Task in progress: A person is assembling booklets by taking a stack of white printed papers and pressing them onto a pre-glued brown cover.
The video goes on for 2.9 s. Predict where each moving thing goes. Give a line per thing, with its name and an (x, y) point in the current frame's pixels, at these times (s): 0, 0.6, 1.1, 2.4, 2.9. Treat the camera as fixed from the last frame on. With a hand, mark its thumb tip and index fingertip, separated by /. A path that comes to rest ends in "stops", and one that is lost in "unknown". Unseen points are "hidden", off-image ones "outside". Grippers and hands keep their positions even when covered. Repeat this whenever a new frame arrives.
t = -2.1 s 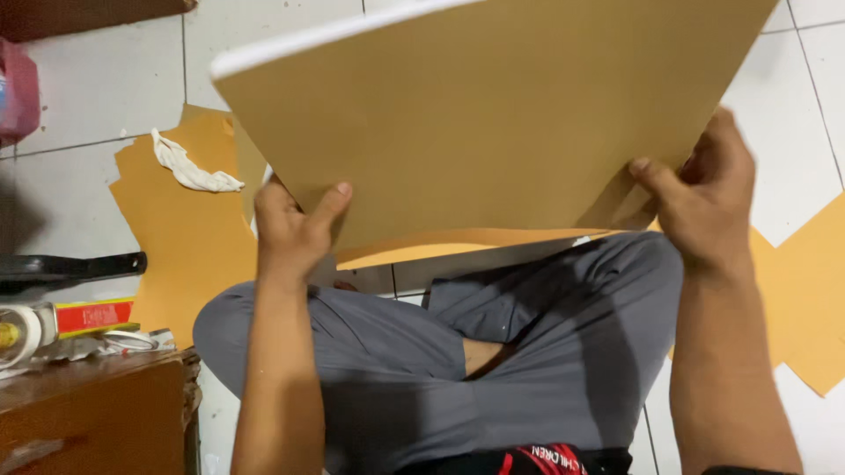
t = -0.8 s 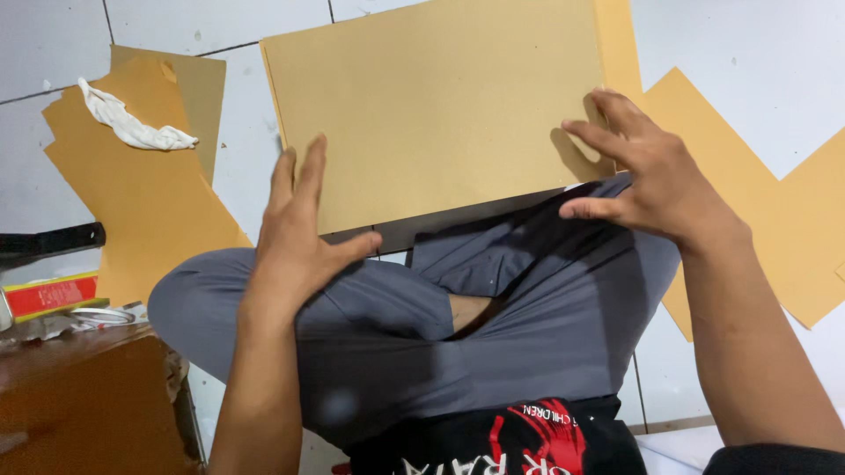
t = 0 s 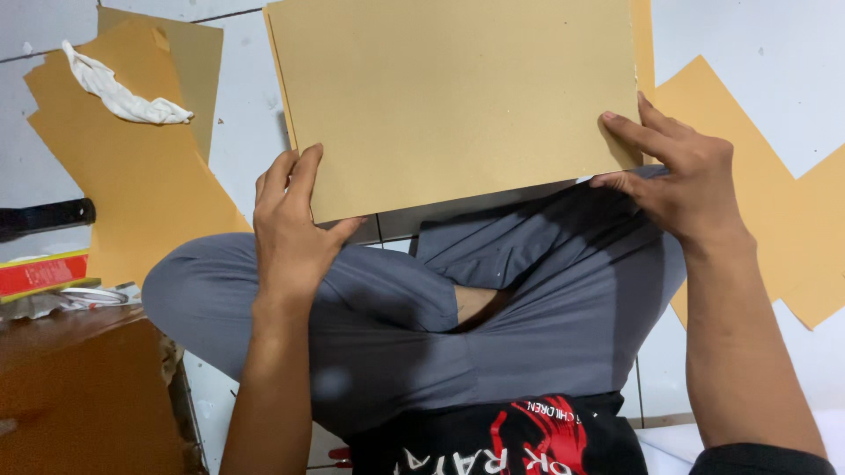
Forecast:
left hand: (362, 227)/(320, 156) (341, 231)/(312, 160) (345, 223)/(316, 177) (332, 230)/(321, 182) (345, 227)/(323, 175)
right hand: (593, 188)/(614, 127) (604, 180)/(624, 129) (601, 175)/(625, 132) (601, 181)/(624, 133) (602, 186)/(632, 131)

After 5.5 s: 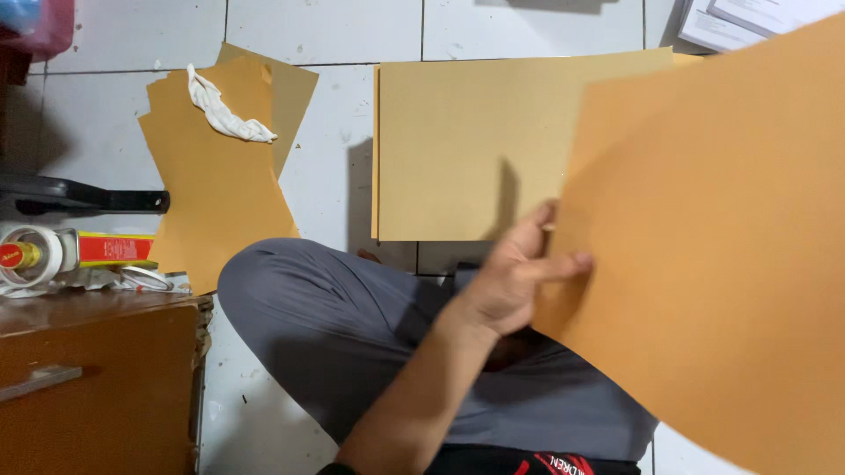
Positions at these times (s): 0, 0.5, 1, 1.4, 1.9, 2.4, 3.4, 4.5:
orange-brown cover sheet: (733, 251) (556, 154) (545, 145) stops
left hand: (592, 267)/(589, 210) (387, 180)/(373, 162) (430, 234)/(405, 184) (441, 246)/(445, 230) (430, 246)/(433, 231) (405, 250)/(380, 203) (381, 212)/(372, 183) (477, 227)/(468, 181)

